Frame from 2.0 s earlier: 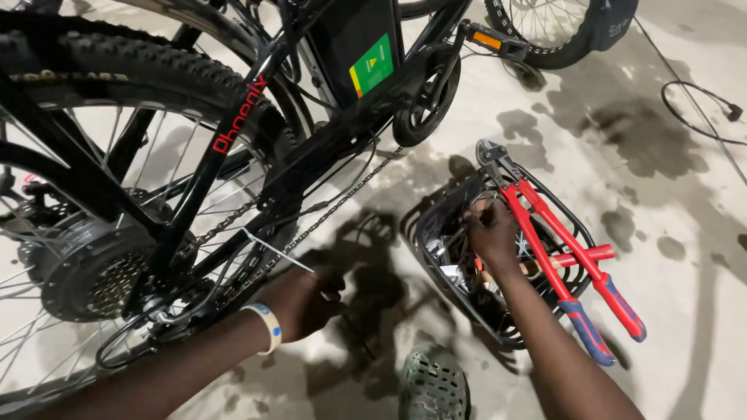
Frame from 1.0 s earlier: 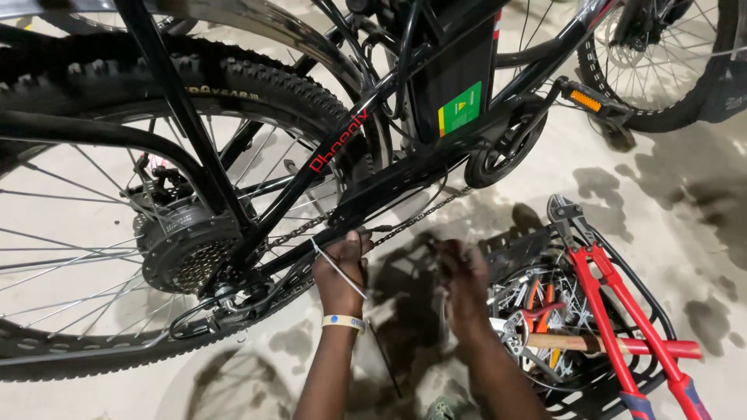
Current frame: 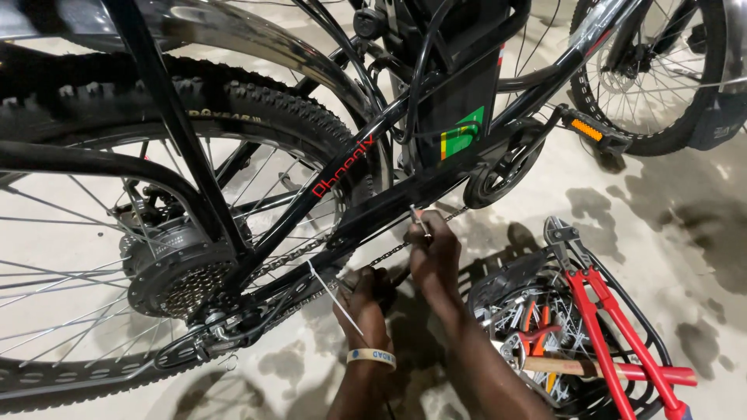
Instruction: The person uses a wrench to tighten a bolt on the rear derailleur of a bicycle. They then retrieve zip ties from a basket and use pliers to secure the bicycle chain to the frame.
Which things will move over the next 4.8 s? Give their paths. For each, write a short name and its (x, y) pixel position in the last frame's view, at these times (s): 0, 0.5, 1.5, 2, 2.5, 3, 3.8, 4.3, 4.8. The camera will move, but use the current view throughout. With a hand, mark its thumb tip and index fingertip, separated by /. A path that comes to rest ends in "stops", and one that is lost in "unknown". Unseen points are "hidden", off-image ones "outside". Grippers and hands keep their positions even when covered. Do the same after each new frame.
white zip tie: (420, 226) (458, 225) (455, 194) (426, 273) (411, 245) (404, 297) (396, 246) (380, 252) (388, 263)
thick black looping cable: (417, 82) (417, 82) (288, 123) (198, 113) (207, 140) stops
thin black cable with connector: (394, 278) (404, 263) (426, 234) (402, 226) (402, 226) (369, 233) (366, 240) (362, 241) (357, 241)
left hand: (363, 272)/(370, 272) (466, 253)/(457, 241) (420, 179)/(392, 169) (346, 171)/(334, 142) (380, 259)/(378, 255) (350, 243)/(356, 251) (351, 245)/(354, 278) stops
right hand: (413, 228)/(413, 215) (446, 241)/(448, 222) (435, 197)/(429, 192) (425, 230)/(424, 221) (417, 210)/(412, 204) (416, 237)/(402, 230) (435, 260)/(428, 259) (407, 270)/(398, 270) (398, 264)/(393, 264)

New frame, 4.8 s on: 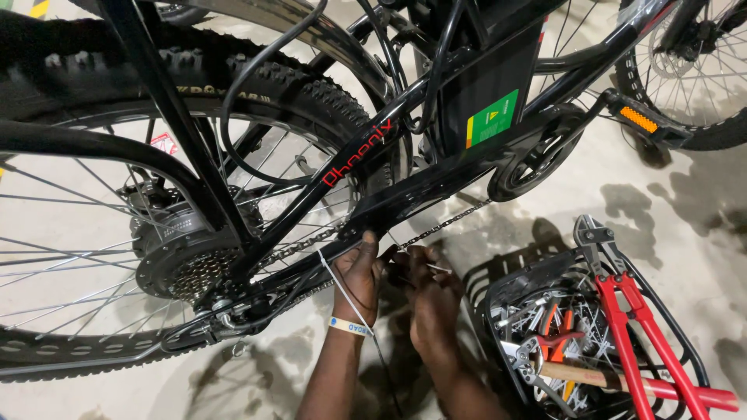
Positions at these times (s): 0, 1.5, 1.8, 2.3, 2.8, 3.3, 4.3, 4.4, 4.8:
white zip tie: (409, 254) (393, 231) (392, 234) (392, 232) (391, 231) (392, 229) (392, 230) (393, 230) (399, 227)
left hand: (366, 236)/(374, 266) (388, 256)/(398, 251) (394, 237)/(392, 238) (391, 254)/(400, 242) (394, 243)/(398, 233) (395, 251)/(406, 235) (380, 233)/(398, 235) (377, 235)/(398, 235) (392, 249)/(406, 248)
right hand: (419, 256)/(413, 255) (409, 258)/(409, 248) (410, 261)/(416, 250) (418, 248)/(425, 235) stops

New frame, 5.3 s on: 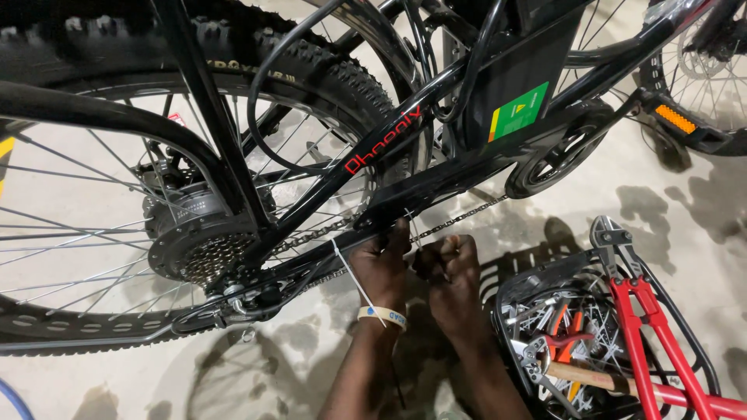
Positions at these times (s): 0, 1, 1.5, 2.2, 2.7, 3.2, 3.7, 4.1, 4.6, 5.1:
white zip tie: (413, 229) (412, 225) (423, 227) (421, 215) (423, 238) (434, 230) stops
thin black cable with connector: (394, 222) (398, 218) (400, 217) (399, 213) (402, 214) (406, 210) (414, 212) stops
left hand: (404, 224)/(407, 236) (405, 224)/(401, 222) (408, 222)/(398, 219) (410, 220)/(398, 215) (413, 218)/(395, 209) (413, 219)/(402, 214) (410, 221)/(404, 221) (409, 222)/(399, 219) (408, 220)/(402, 225) (411, 219)/(400, 212)
right hand: (433, 258)/(447, 250) (423, 257)/(431, 225) (435, 244)/(450, 222) (435, 226)/(452, 214) (448, 264)/(459, 256) (461, 212)/(473, 208) (454, 192)/(479, 184) (458, 191)/(478, 188) (459, 194)/(484, 196) (449, 214)/(462, 216)

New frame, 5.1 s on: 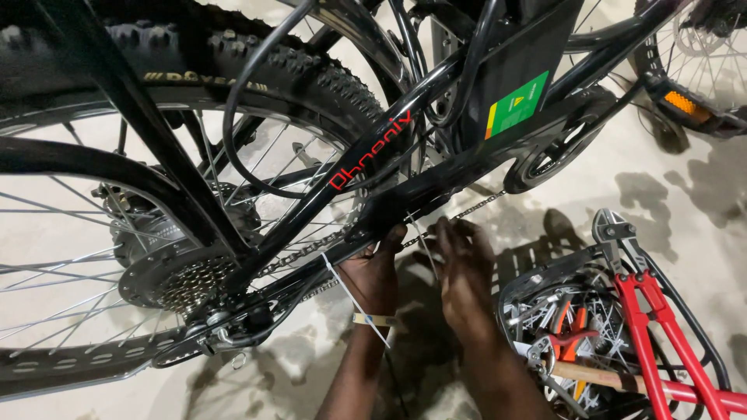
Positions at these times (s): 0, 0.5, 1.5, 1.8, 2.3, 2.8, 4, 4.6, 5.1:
white zip tie: (424, 245) (411, 230) (417, 223) (418, 221) (478, 238) stops
white zip tie: hidden hidden hidden hidden hidden hidden (578, 281) (537, 230) (502, 232)
thin black cable with connector: (402, 222) (399, 222) (402, 218) (404, 217) (412, 206) (421, 210) (421, 210) (422, 211) (422, 202)
left hand: (401, 227)/(389, 219) (395, 231)/(388, 221) (403, 214)/(396, 224) (406, 209)/(403, 216) (412, 215)/(407, 220) (447, 247)/(444, 240) (545, 279)/(550, 277) (456, 220)/(457, 220) (444, 218)/(445, 215)
right hand: (442, 219)/(456, 220) (422, 250)/(431, 224) (426, 246)/(452, 228) (427, 252)/(454, 225) (517, 265)/(535, 260) (526, 292)/(540, 285) (573, 286)/(594, 255) (556, 245)/(571, 217) (523, 246)/(535, 229)

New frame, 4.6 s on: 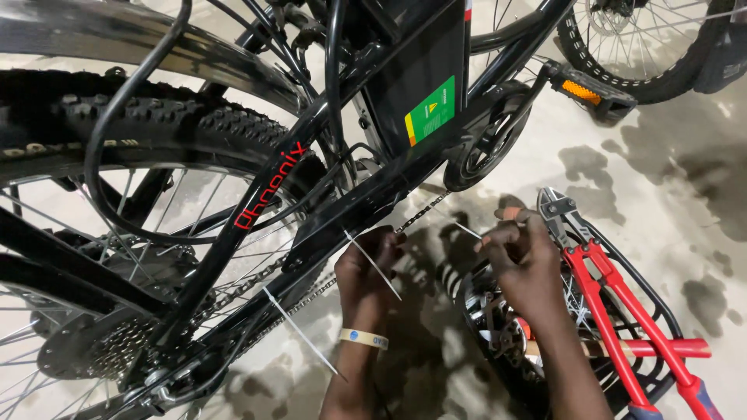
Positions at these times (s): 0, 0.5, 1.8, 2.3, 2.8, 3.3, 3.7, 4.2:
white zip tie: (469, 231) (443, 237) (417, 196) (406, 208) (406, 210) stops
left hand: (392, 234)/(392, 233) (382, 233)/(383, 230) (390, 216)/(398, 218) (401, 226)/(396, 227) (412, 231)/(409, 224) (405, 228)/(402, 217) (413, 217)/(402, 217) (407, 215)/(399, 219)
right hand: (488, 243)/(498, 214) (465, 247)/(474, 228) (398, 187)/(410, 183) (422, 212)/(440, 209) (438, 222)/(452, 214) (427, 230)/(460, 218) (421, 225)/(437, 216) (420, 227)/(443, 212)

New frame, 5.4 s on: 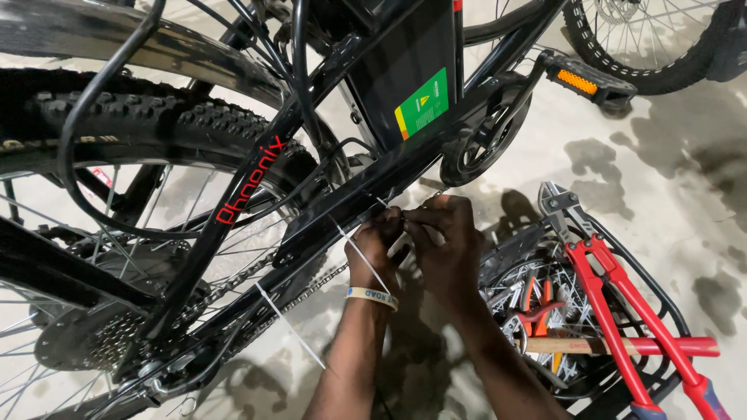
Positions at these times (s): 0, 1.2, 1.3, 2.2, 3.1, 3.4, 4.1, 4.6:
white zip tie: (389, 207) (389, 207) (389, 209) (403, 213) (397, 196) (399, 193) (402, 192) (387, 204)
left hand: (394, 216)/(398, 214) (386, 232)/(390, 228) (383, 229)/(386, 225) (385, 205)/(374, 205) (384, 213)/(372, 216) (388, 215)/(373, 214) (388, 206)/(369, 201) (381, 202)/(361, 204)
right hand: (408, 224)/(432, 205) (408, 232)/(422, 212) (408, 232)/(420, 211) (421, 215)/(429, 206) (407, 206)/(420, 197) (413, 210)/(421, 206) (406, 197)/(412, 191) (406, 227)/(411, 210)

